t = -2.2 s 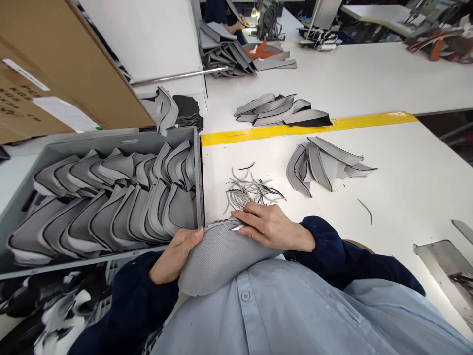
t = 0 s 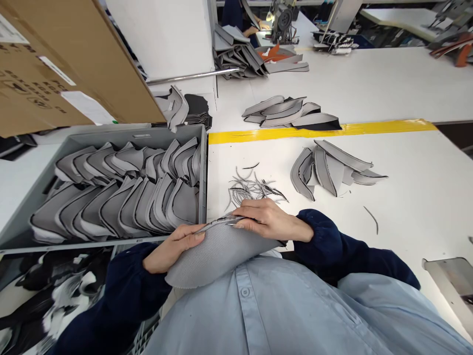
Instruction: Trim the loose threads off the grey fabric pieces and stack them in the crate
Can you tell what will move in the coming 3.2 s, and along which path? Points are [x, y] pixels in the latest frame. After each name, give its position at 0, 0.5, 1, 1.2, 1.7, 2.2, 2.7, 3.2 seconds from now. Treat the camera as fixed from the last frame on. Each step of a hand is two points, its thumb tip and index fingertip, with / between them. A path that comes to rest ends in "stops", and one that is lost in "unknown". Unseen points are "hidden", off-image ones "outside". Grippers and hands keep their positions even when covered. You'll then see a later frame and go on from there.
small thread snips: [236, 221] [229, 221] [223, 223] [224, 221] [222, 218] [221, 217] [218, 224] [216, 230]
left hand: [209, 235]/[219, 237] [212, 237]/[228, 227] [211, 247]/[229, 225] [208, 247]/[227, 221] [207, 244]/[223, 218] [205, 242]/[222, 217] [208, 245]/[224, 221] [198, 261]/[225, 240]
right hand: [236, 227]/[229, 219] [233, 227]/[228, 219] [227, 228]/[227, 219] [229, 227]/[227, 217] [227, 224]/[227, 214] [224, 223]/[226, 213] [220, 230]/[218, 217] [216, 236]/[216, 222]

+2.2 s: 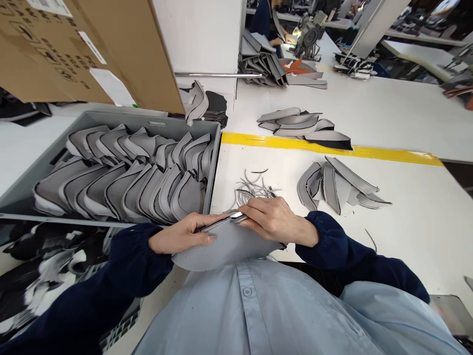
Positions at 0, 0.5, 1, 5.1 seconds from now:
small thread snips: [236, 216] [233, 222] [231, 227] hidden
left hand: [219, 238]/[235, 216] [222, 241]/[236, 221] [212, 256]/[238, 239] unknown
right hand: [241, 222]/[241, 213] [236, 229]/[233, 215] [232, 234]/[231, 220] [302, 123]/[305, 122]

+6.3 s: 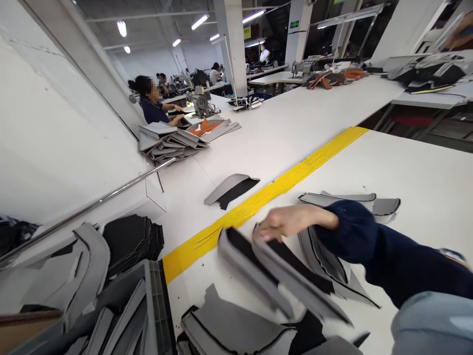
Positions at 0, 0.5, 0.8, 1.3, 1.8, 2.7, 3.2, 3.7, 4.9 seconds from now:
curved grey fabric piece: [231, 189] [238, 188] [221, 204] hidden hidden hidden hidden hidden hidden
curved grey and black fabric piece: [253, 271] [232, 299] stops
curved grey and black fabric piece: [299, 276] [290, 276] [285, 277] stops
right hand: [254, 234]/[253, 234] [209, 203]/[212, 200] [219, 215]/[212, 207] unknown

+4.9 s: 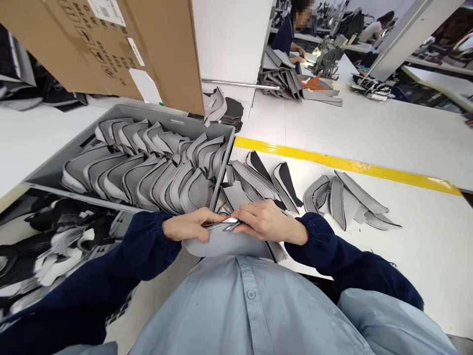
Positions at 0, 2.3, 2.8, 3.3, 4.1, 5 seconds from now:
small thread snips: [231, 224] hidden hidden hidden [260, 195] [269, 207]
curved grey fabric piece: [225, 243] [169, 139] [165, 137] [169, 139] [175, 143] [175, 143]
curved grey fabric piece: [253, 182] [253, 182] [253, 182] [250, 177] [251, 184] [237, 238]
left hand: [204, 241]/[236, 233] [165, 137]/[161, 134] [160, 138]/[154, 134] unknown

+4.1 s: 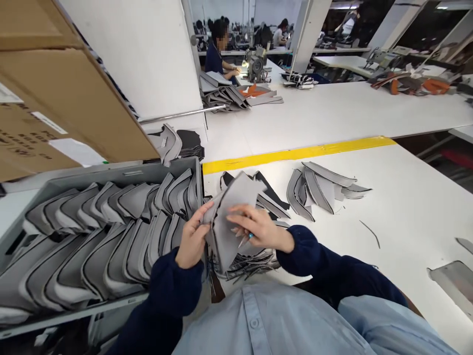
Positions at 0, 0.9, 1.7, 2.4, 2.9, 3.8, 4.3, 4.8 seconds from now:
small thread snips: [245, 238] [259, 247] [255, 259] [245, 261] [236, 267] [209, 267] [240, 214] [259, 214]
curved grey fabric piece: [234, 217] [243, 292] [240, 290] [239, 284] [238, 288] [229, 287] [153, 193] [144, 192]
left hand: [211, 223]/[214, 204] [222, 275]/[214, 299] [219, 275]/[210, 297] [223, 278]/[231, 285] [224, 270]/[234, 255] [198, 243]/[228, 265] [136, 209]/[134, 203] [148, 199]/[141, 194]
right hand: [235, 228]/[224, 219] [249, 263]/[244, 250] [258, 265]/[254, 250] [251, 268]/[242, 257] [242, 274]/[238, 258] [212, 269]/[213, 261] [243, 213]/[242, 211] [253, 212]/[259, 220]

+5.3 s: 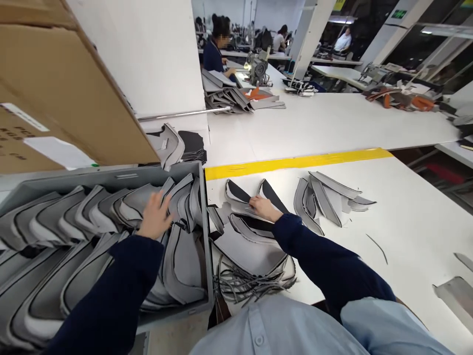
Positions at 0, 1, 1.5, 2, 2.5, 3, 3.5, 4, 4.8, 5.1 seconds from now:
small thread snips: [278, 243] [296, 293] [283, 313] [282, 308] [270, 322] [272, 333] [255, 344] [233, 302] [266, 239] [262, 240]
curved grey and black fabric piece: [241, 196] [274, 350] outside outside [267, 352] outside outside [258, 348] [143, 207] [153, 200]
left hand: [173, 211]/[171, 197] [261, 329]/outside [255, 330]/[248, 352] [255, 344]/outside [259, 349]/[261, 324] [265, 339]/[270, 324] [254, 318]/outside [228, 288]/[248, 309] [147, 214]/[133, 212] [160, 212]/[151, 204]
right hand: [252, 206]/[252, 209] [293, 321]/[288, 311] [292, 329]/[272, 294] [294, 328]/[273, 302] [289, 340]/[266, 306] [279, 349]/[267, 316] outside/[252, 319] [241, 298]/[231, 285] [265, 240]/[263, 237] [264, 246]/[259, 237]

